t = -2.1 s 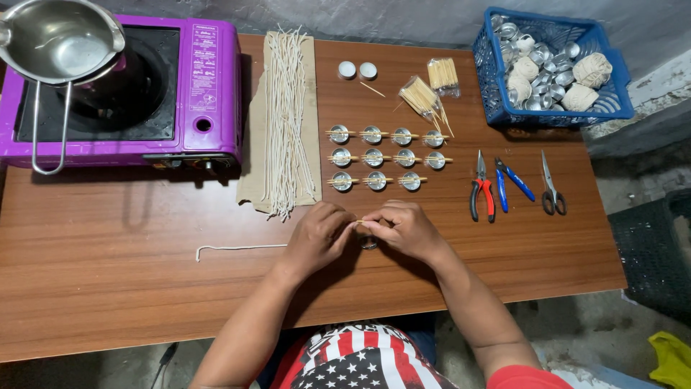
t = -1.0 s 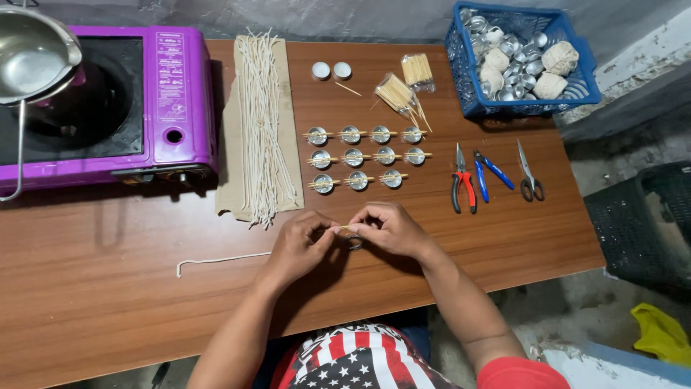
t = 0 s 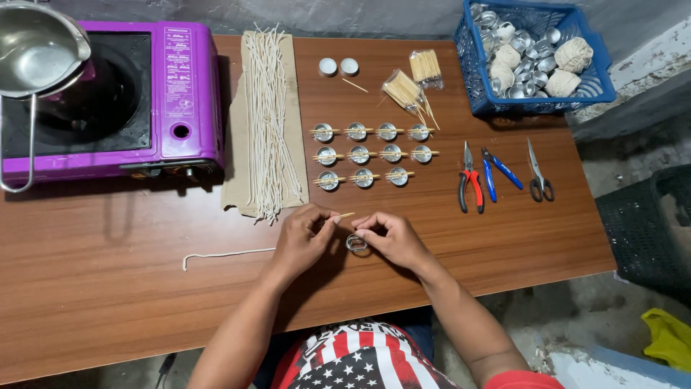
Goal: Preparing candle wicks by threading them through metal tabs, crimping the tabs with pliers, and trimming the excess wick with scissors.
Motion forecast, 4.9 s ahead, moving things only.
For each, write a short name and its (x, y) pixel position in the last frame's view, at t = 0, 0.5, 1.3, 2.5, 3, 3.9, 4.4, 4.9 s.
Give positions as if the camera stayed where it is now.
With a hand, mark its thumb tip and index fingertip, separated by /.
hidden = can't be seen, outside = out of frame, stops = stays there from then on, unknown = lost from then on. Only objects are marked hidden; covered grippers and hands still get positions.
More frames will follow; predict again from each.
pair of wooden toothpicks: (339, 216) (347, 222) (348, 224) (353, 241) (348, 240) (339, 220) (348, 232) (352, 250)
small coil of metal wire: (356, 243) (353, 250) (356, 248) (371, 232) (367, 236) (359, 244) (374, 238) hidden
left hand: (336, 219)/(338, 217) (343, 225)/(345, 221) (344, 227)/(347, 224) (347, 246)/(347, 248) (342, 247)/(340, 247) (336, 221)/(336, 219) (346, 235)/(346, 231) (350, 255)/(352, 251)
right hand: (358, 233)/(358, 229) (348, 241)/(347, 231) (345, 237)/(346, 229) (356, 239)/(353, 238) (351, 237)/(358, 236) (342, 228)/(341, 227) (351, 239)/(349, 237) (353, 242)/(350, 244)

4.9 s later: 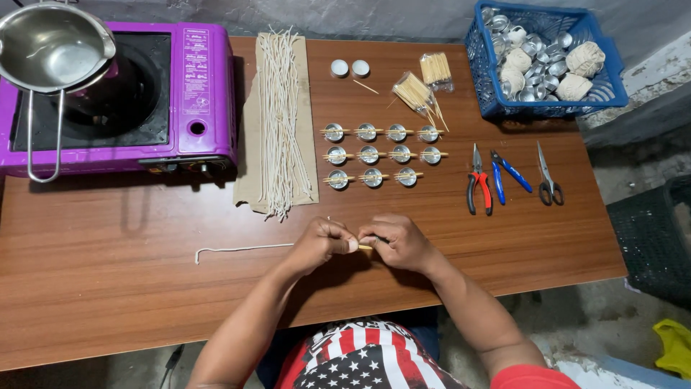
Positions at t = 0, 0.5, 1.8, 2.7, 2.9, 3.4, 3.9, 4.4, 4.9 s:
pair of wooden toothpicks: (358, 246) (354, 239) (358, 235) (352, 239) (351, 232) (350, 218) (353, 217) stops
left hand: (357, 251)/(359, 247) (352, 239)/(356, 242) (355, 238)/(355, 235) (350, 239)/(352, 243) (348, 232)/(352, 234) (345, 221)/(349, 213) (348, 223)/(351, 220) (353, 219)/(356, 214) (355, 221)/(354, 216)
right hand: (360, 238)/(358, 239) (362, 237)/(369, 241) (362, 235)/(360, 237) (361, 238)/(365, 239) (359, 231)/(362, 233) (354, 223)/(353, 224) (357, 223)/(357, 225) (360, 221)/(359, 219) (358, 224)/(360, 219)

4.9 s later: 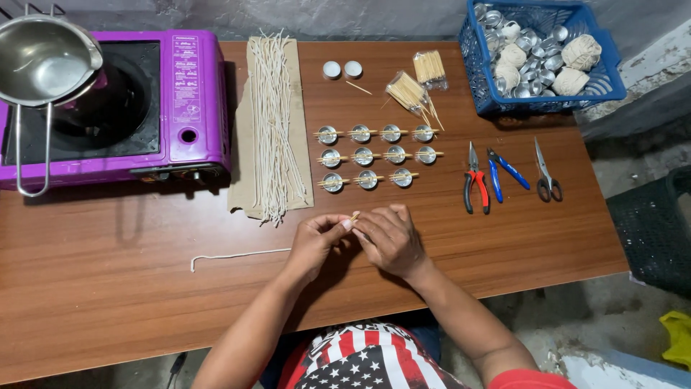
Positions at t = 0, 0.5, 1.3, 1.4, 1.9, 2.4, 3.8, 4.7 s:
blue-handled wire cutters: (501, 171) (501, 171) (502, 168) (503, 166) (514, 168) (403, 248) (367, 257) (369, 260)
right hand: (352, 229)/(353, 224) (356, 234)/(356, 231) (505, 174)/(515, 162) (499, 178)/(512, 165) (501, 175)/(524, 159) (416, 245)/(386, 239) (373, 253)/(356, 250) (372, 253)/(352, 254)

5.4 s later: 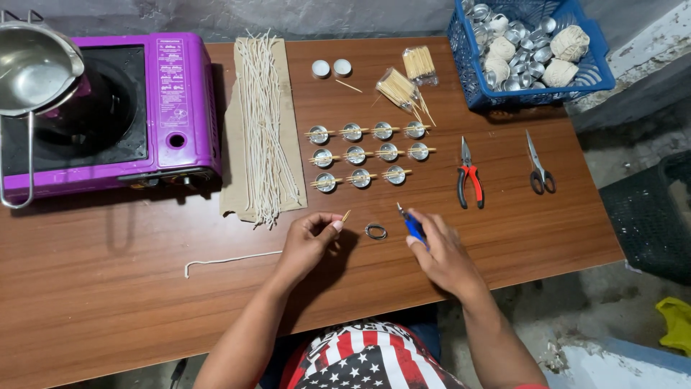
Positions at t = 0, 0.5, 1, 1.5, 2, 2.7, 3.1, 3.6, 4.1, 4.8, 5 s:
blue-handled wire cutters: (413, 226) (426, 214) stops
right hand: (411, 242)/(411, 212) (411, 226)/(427, 194) (354, 225)/(348, 227) (349, 215)/(345, 213) (347, 214)/(342, 212) (344, 212)/(341, 213) (344, 216)/(342, 216) (346, 214)/(343, 216) stops

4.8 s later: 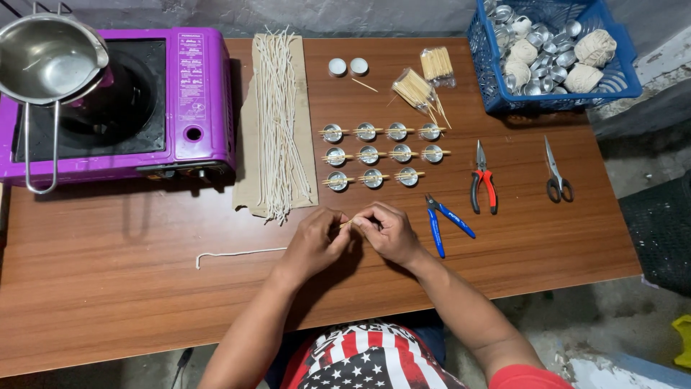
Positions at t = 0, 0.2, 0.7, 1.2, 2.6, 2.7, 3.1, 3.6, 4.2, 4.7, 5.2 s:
pair of wooden toothpicks: (350, 221) (351, 222) (346, 220) (346, 222) (352, 221) (351, 221) (351, 220) (350, 215) (345, 209) (337, 208) (342, 214)
red and black needle-nose pliers: (482, 175) (482, 175) (482, 175) (482, 175) (482, 175) (482, 175) (482, 175) (483, 175) (467, 191) (369, 252) (364, 253)
left hand: (350, 230)/(346, 224) (350, 230)/(343, 221) (348, 223)/(345, 218) (345, 225)/(348, 222) (347, 228)/(349, 224) (347, 224)/(348, 220) (344, 224)/(345, 221) (341, 221)/(344, 217) (339, 213)/(339, 212) (338, 211)/(337, 212) (340, 216)/(339, 218)
right hand: (356, 217)/(355, 220) (358, 218)/(357, 220) (362, 214)/(358, 214) (360, 217)/(359, 219) (361, 218)/(358, 217) (361, 219)/(356, 217) (361, 219)/(357, 216) (466, 184)/(497, 176) (477, 198)/(472, 189) (368, 263)/(371, 275) (361, 263)/(367, 277)

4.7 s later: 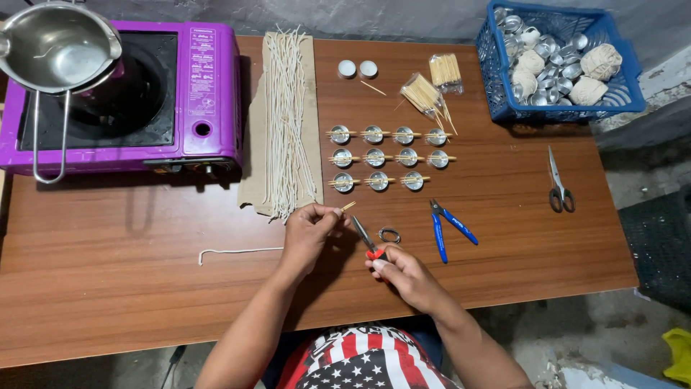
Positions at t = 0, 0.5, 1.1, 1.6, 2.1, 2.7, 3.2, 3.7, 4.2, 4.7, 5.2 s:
pair of wooden toothpicks: (343, 209) (348, 215) (349, 216) (353, 216) (354, 217) (353, 216) (354, 232) (353, 238) (355, 240) (361, 225) (362, 220)
left hand: (344, 211)/(343, 213) (346, 217)/(345, 219) (347, 219)/(345, 220) (348, 219)/(348, 223) (349, 221)/(350, 222) (348, 220)/(350, 220) (351, 232)/(350, 234) (349, 236)/(350, 239) (351, 240)/(350, 240) (355, 230)/(357, 227) (354, 224)/(356, 223)
right hand: (373, 265)/(374, 277) (365, 265)/(370, 279) (362, 267)/(365, 274) (368, 259)/(373, 265) (364, 259)/(370, 264) (370, 263)/(376, 265) (371, 278)/(386, 271) (378, 272)/(386, 271) (380, 269)/(385, 269) (374, 276)/(386, 273) (375, 264)/(382, 265)

